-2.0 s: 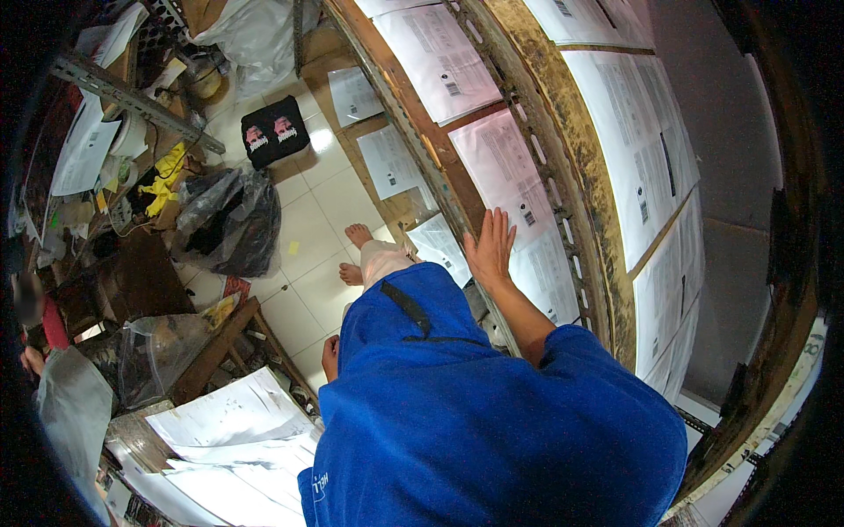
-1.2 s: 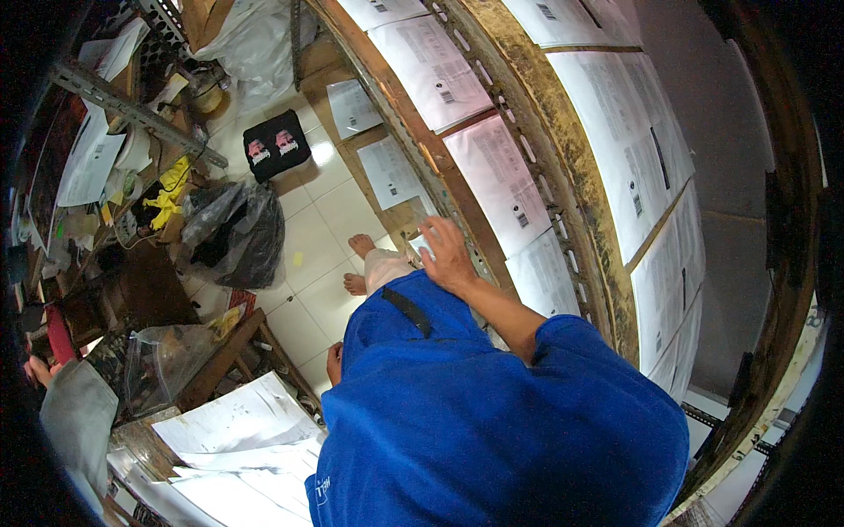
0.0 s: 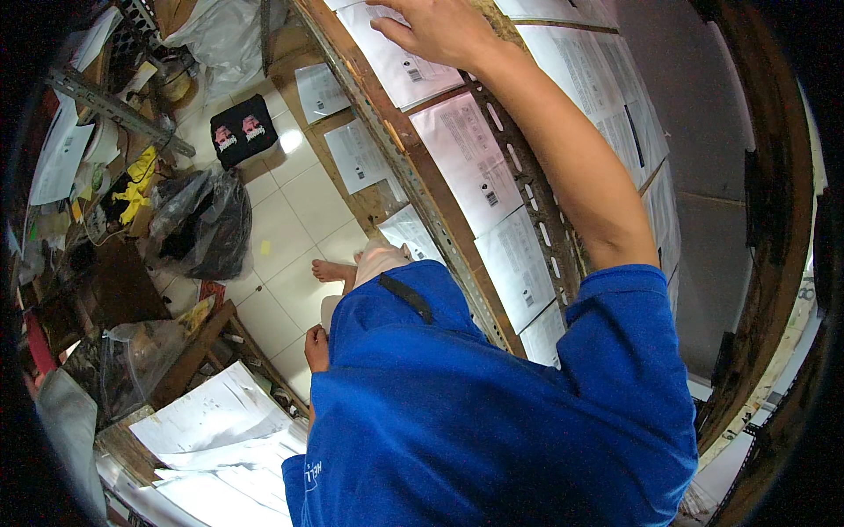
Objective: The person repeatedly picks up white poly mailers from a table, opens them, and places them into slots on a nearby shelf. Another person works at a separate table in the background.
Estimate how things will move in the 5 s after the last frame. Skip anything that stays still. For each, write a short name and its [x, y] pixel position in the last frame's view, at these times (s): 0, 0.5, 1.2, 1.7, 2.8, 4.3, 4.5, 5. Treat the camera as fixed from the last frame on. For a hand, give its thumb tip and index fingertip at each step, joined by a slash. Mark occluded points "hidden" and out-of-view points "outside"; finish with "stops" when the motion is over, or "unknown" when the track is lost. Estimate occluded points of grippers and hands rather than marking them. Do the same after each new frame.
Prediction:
left hand: [320, 330]/[320, 327] [334, 336]/[331, 332] [369, 368]/[367, 367] [349, 367]/[346, 362] [343, 366]/[343, 364] [344, 370]/[343, 367] [350, 362]/[345, 350] outside/[611, 496]
right hand: [383, 22]/[382, 2] [374, 23]/[372, 1] [379, 14]/outside [434, 48]/[435, 23] [390, 70]/[393, 43] [393, 74]/[393, 49] [395, 72]/[395, 49] [405, 58]/[401, 31]

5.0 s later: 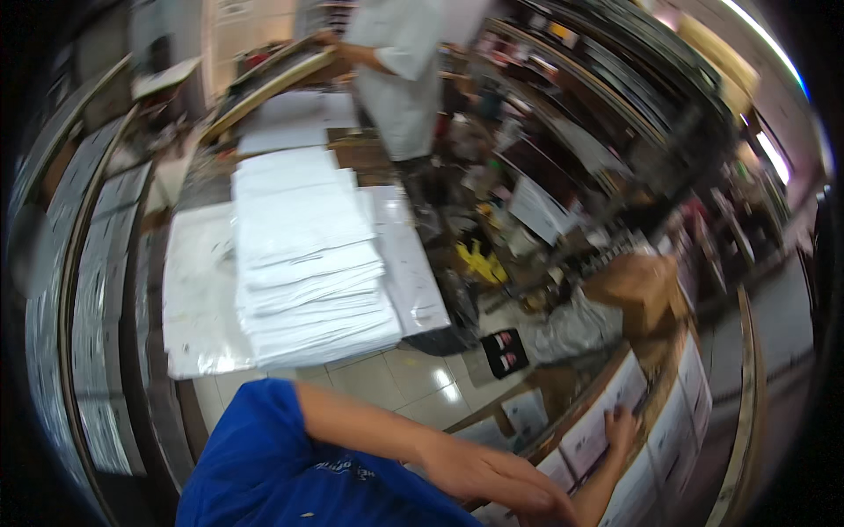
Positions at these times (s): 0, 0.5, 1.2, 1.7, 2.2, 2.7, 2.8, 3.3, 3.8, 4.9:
left hand: [543, 505]/[572, 520] outside outside outside outside [405, 430]/[431, 427] [377, 421]/[385, 411] [277, 449]/[274, 445] [337, 432]/[337, 426] [306, 419]/[302, 421]

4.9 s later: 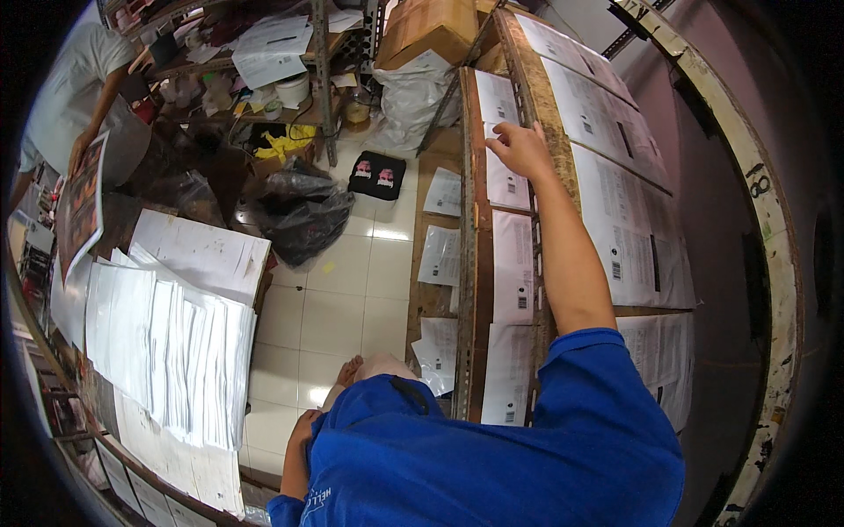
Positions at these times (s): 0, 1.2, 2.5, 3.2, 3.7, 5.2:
left hand: [320, 412]/[323, 414] [326, 406]/[323, 406] [332, 396]/[330, 398] [333, 392]/[334, 374] unknown

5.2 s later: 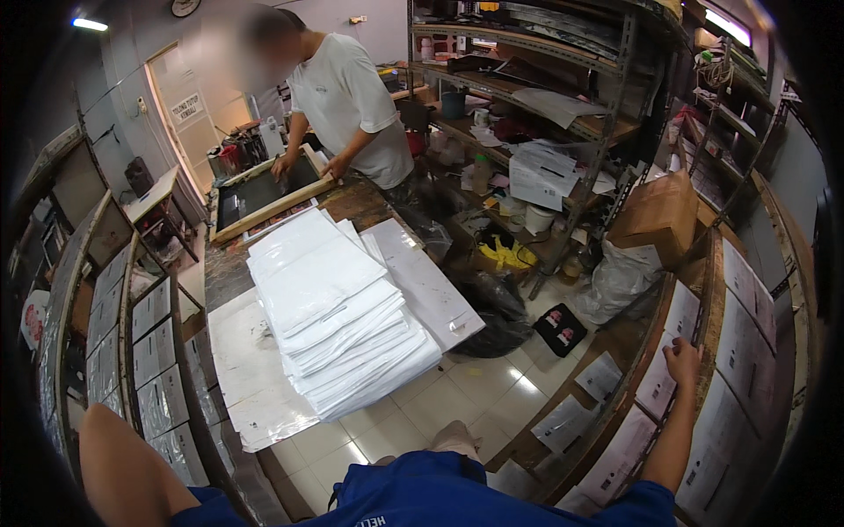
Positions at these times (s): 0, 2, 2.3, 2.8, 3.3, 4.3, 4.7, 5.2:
left hand: [325, 511]/[367, 479] [196, 417]/[182, 397] [276, 428]/[259, 408] stops
right hand: [669, 349]/[676, 345] [662, 378]/[673, 369] [656, 390]/[667, 381] [647, 391]/[658, 383] stops

